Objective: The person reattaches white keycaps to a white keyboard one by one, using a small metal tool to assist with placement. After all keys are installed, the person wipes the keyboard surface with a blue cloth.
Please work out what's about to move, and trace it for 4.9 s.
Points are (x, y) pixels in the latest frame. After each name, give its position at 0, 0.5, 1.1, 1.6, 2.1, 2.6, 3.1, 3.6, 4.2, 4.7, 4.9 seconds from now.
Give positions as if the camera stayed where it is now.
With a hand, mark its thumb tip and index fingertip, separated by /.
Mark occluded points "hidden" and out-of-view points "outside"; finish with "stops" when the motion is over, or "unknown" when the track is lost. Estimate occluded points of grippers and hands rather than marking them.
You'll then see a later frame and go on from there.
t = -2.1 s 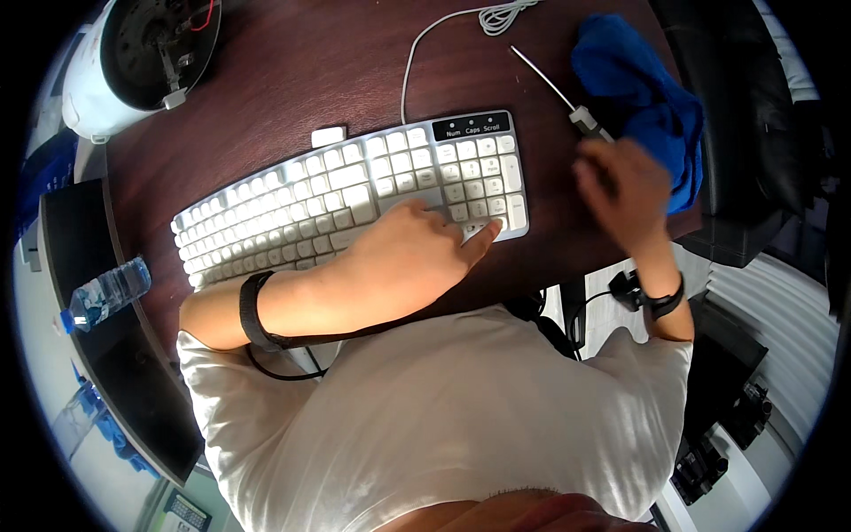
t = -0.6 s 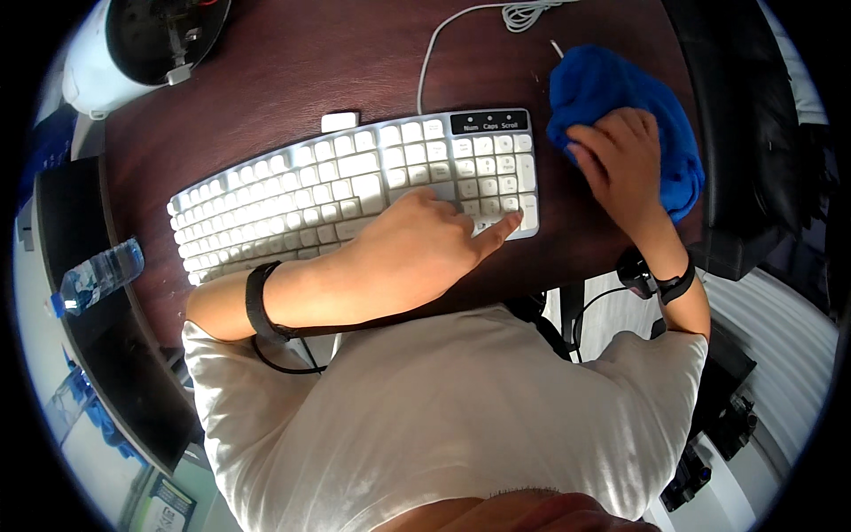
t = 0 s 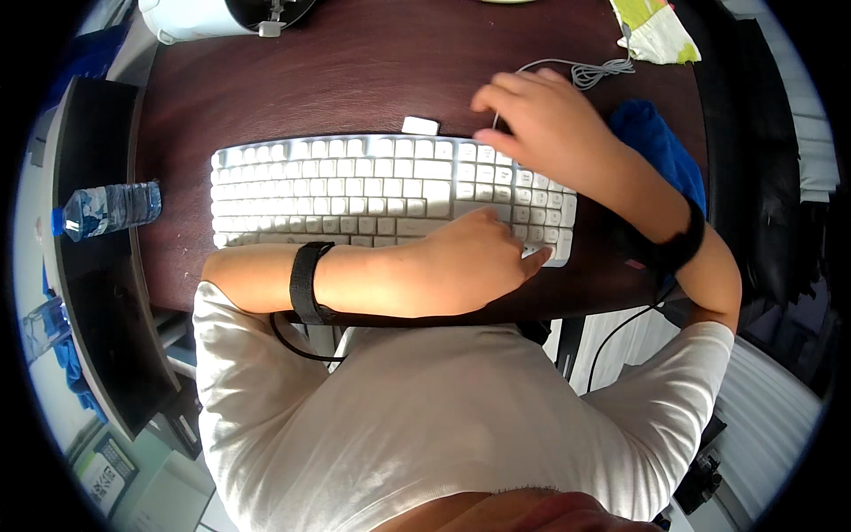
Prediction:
wide white keycap: (420, 126) (418, 111) (527, 252) (525, 253) (528, 251) (523, 251) (530, 252) (530, 251) (527, 247) stops
left hand: (497, 275)/(538, 249) (483, 274)/(513, 241) (474, 262)/(501, 241) (465, 263)/(500, 245) (459, 265)/(505, 245) (455, 259)/(499, 237) (455, 266)/(507, 245) (449, 277)/(508, 253) (450, 272)/(506, 245) (457, 278)/(503, 245) (458, 273)/(511, 244)
right hand: (486, 129)/(487, 109) (435, 114)/(437, 106) (539, 249)/(536, 244) (535, 251)/(535, 243) (541, 249)/(547, 238) (535, 250)/(547, 245) (528, 263)/(540, 248) (530, 266)/(538, 247) (530, 265)/(534, 247) (537, 260)/(538, 249) (562, 235)/(570, 232)

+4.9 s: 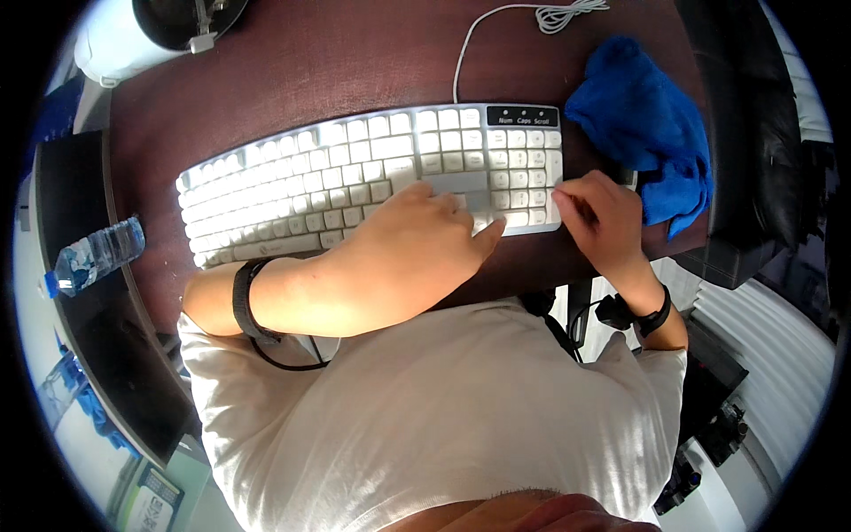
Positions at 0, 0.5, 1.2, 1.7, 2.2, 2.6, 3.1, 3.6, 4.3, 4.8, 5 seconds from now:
blue cloth: (646, 125) (646, 125) (640, 132) (637, 130) (539, 90) (544, 83) (550, 83) (544, 81) (610, 90) (671, 129) (676, 124)
left hand: (441, 257)/(495, 218) (403, 258)/(408, 145) (349, 254)/(327, 115) (363, 223)/(350, 106) (374, 215)/(357, 108) (374, 212)/(359, 111) (373, 214)/(358, 113) (356, 237)/(339, 111) (314, 210)/(285, 155) (301, 225)/(299, 208) (316, 213)/(321, 187)
right hand: (553, 200)/(561, 196) (541, 192)/(566, 197) (619, 169)/(654, 130) (597, 93)/(605, 81) (399, 128)/(401, 115) (407, 100)/(414, 87) (405, 92)/(416, 84) (411, 88)/(425, 75) outside (699, 58)/(688, 41) (699, 58)/(690, 37)

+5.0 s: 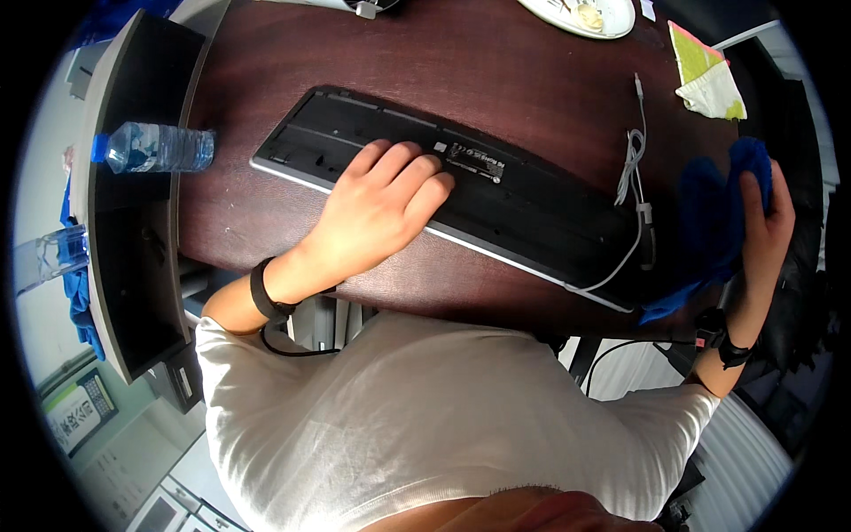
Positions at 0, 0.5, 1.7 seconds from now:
white keyboard: (452, 193) (458, 172) (501, 167)
blue cloth: (711, 219) (667, 140) (447, 111)
left hand: (418, 200)/(436, 180) (437, 197)/(478, 168) (354, 107)/(341, 97)
right hand: (741, 171)/(739, 153) (669, 63)/(669, 38) (365, 89)/(355, 65)

